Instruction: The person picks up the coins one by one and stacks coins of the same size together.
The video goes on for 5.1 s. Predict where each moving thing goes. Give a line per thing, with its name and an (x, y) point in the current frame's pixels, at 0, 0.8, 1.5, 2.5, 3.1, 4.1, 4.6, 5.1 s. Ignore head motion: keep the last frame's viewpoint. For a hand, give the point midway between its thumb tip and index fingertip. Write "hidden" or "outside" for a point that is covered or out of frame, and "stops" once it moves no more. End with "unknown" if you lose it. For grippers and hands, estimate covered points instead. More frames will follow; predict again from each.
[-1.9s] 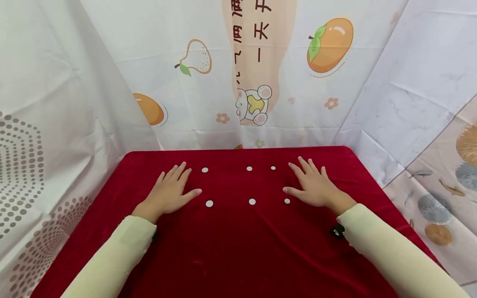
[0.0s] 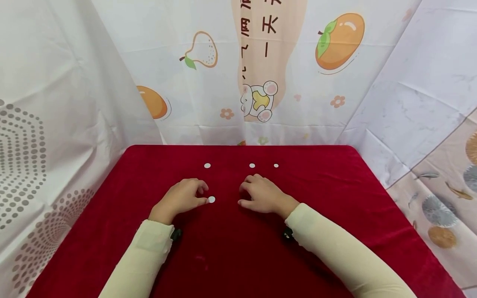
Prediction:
large white coin: (212, 199) (212, 199) (212, 200) (213, 200) (219, 197) (232, 206) (238, 212) (240, 217)
left hand: (204, 198) (206, 202) (206, 203) (207, 204) (212, 201) (227, 210) (233, 215) (235, 221)
right hand: (238, 199) (221, 202) (213, 204) (213, 202) (218, 200) (232, 209) (238, 216) (240, 220)

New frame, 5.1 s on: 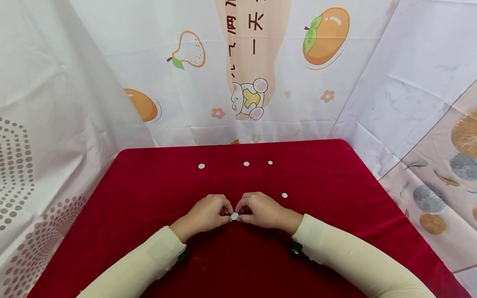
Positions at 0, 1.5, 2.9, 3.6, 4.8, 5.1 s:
left hand: (229, 220) (231, 220) (227, 215) (221, 187) (195, 163) (194, 163)

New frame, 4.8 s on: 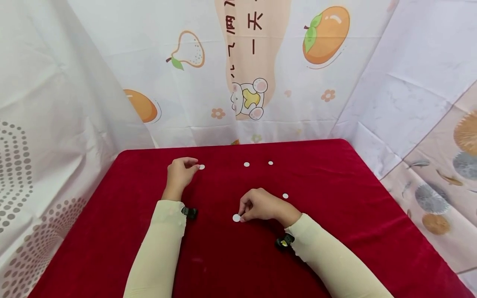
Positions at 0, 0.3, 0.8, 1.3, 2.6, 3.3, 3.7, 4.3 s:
left hand: (195, 163) (194, 164) (195, 168) (195, 170) (198, 175) stops

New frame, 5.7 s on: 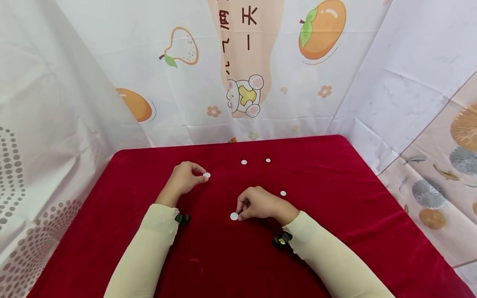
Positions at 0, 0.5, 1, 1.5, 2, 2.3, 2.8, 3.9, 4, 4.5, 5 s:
large white coin: (206, 175) (215, 180) (224, 191) (227, 197) (231, 207) (232, 211) stops
left hand: (203, 178) (212, 183) (221, 194) (225, 201) (228, 211) (228, 214) stops

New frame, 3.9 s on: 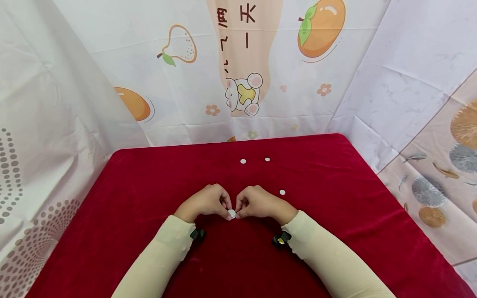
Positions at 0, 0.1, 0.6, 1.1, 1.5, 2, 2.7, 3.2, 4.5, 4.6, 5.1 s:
large white coin: (232, 213) (232, 213) (231, 214) (231, 213) (231, 213) (231, 214) (232, 213) (232, 213) (231, 212) (230, 212) (222, 210)
right hand: (234, 218) (234, 218) (234, 218) (236, 217) (235, 215) (238, 206) (246, 194) stops

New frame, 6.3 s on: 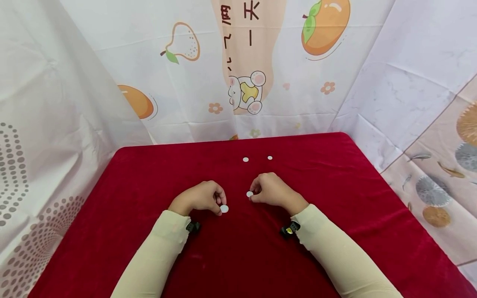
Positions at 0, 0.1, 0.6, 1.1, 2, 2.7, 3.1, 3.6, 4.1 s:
medium white coin: (250, 194) (250, 194) (250, 194) (249, 197) (246, 207) stops
right hand: (249, 197) (249, 198) (250, 197) (248, 200) (246, 211) stops

